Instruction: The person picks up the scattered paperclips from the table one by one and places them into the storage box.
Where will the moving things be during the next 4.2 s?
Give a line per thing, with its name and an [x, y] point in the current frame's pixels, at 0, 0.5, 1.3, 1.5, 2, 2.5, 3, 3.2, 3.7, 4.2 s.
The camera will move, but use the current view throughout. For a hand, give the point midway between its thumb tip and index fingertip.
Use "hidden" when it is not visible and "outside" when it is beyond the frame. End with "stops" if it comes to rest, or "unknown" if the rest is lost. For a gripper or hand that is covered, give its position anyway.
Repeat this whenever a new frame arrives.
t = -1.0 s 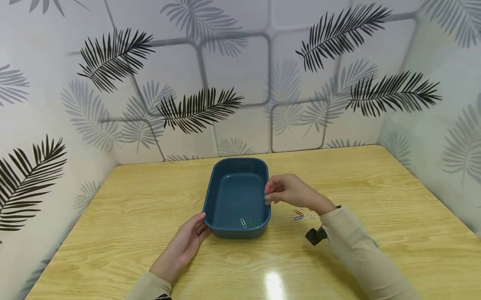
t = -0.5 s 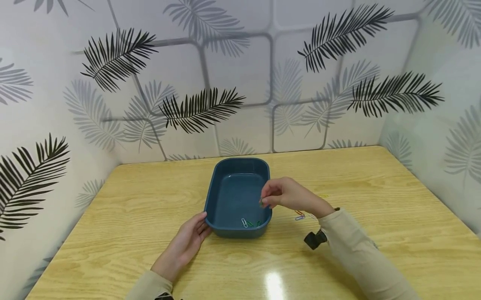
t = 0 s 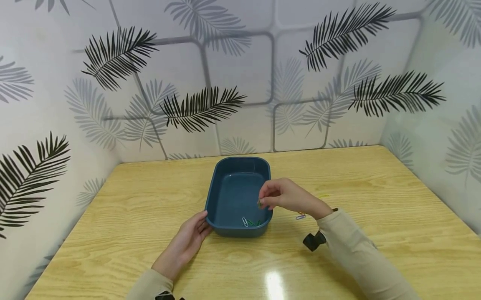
green paperclip: [259, 204] [257, 207] [256, 222] [256, 222] [256, 222] [256, 222] hidden hidden hidden hidden
right hand: [260, 197] [258, 199] [262, 193] [267, 188] [283, 178] [304, 176] [317, 190] [316, 191] [317, 191] [316, 187]

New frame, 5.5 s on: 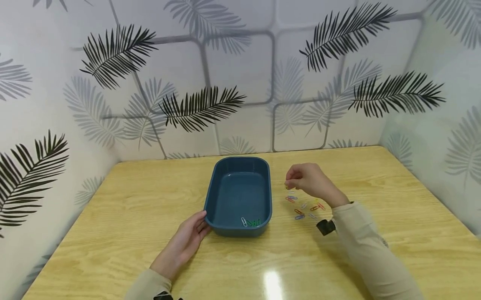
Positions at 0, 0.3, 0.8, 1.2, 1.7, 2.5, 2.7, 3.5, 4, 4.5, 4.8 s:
yellow paperclip: [286, 186] [282, 181] [273, 189] [265, 196] [257, 202] [256, 204] [255, 205] hidden hidden hidden hidden
right hand: [285, 180] [281, 178] [273, 183] [265, 189] [259, 195] [256, 196] [256, 196] [261, 191] [278, 177] [294, 181] [302, 183]

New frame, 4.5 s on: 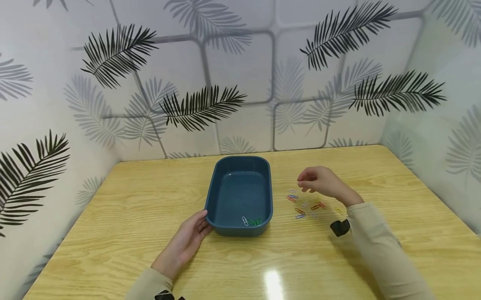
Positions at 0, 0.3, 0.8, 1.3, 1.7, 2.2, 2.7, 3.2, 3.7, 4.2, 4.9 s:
yellow paperclip: hidden hidden hidden hidden [315, 197] [312, 196] [306, 193] [298, 188] [287, 192] [280, 194] [274, 198]
right hand: [295, 181] [303, 182] [310, 190] [310, 195] [310, 195] [308, 194] [305, 187] [295, 184] [286, 188] [279, 189] [272, 193]

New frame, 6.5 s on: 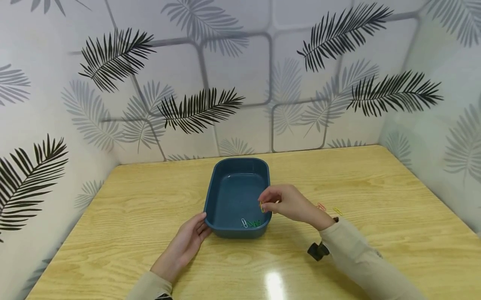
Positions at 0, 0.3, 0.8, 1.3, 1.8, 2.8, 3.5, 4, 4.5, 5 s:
yellow paperclip: [262, 208] [261, 207] [260, 208] [256, 217] [252, 225] stops
yellow paperclip: [337, 211] [337, 211] [337, 211] [337, 211] [337, 211] [337, 211] [336, 210] [329, 207] [323, 202] [316, 196]
right hand: [261, 201] [260, 201] [258, 201] [258, 202] [267, 195] [324, 193] [328, 203] [324, 201] unknown

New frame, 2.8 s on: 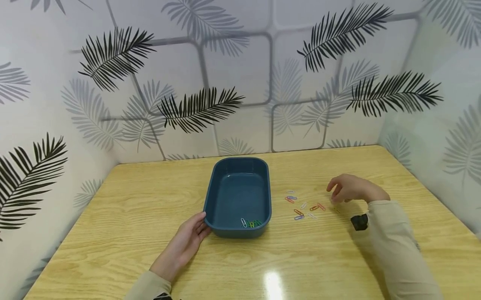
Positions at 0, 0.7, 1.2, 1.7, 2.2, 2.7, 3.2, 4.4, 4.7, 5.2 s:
yellow paperclip: [336, 210] [335, 210] [329, 207] [322, 202] [316, 196] [309, 199] [303, 199] [282, 199] [275, 199] [266, 201]
right hand: [323, 193] [327, 203] [324, 201] unknown

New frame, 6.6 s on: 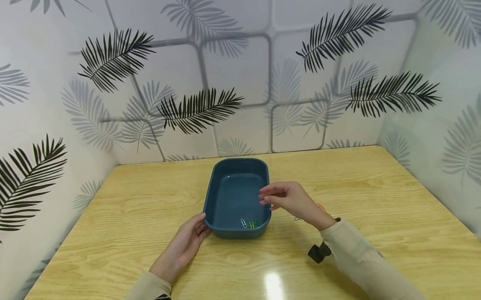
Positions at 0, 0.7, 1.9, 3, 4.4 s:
pink paperclip: [321, 207] [321, 207] [319, 206] [297, 196] [271, 197]
right hand: [262, 192] [292, 187] [313, 199] [295, 192] [271, 192]

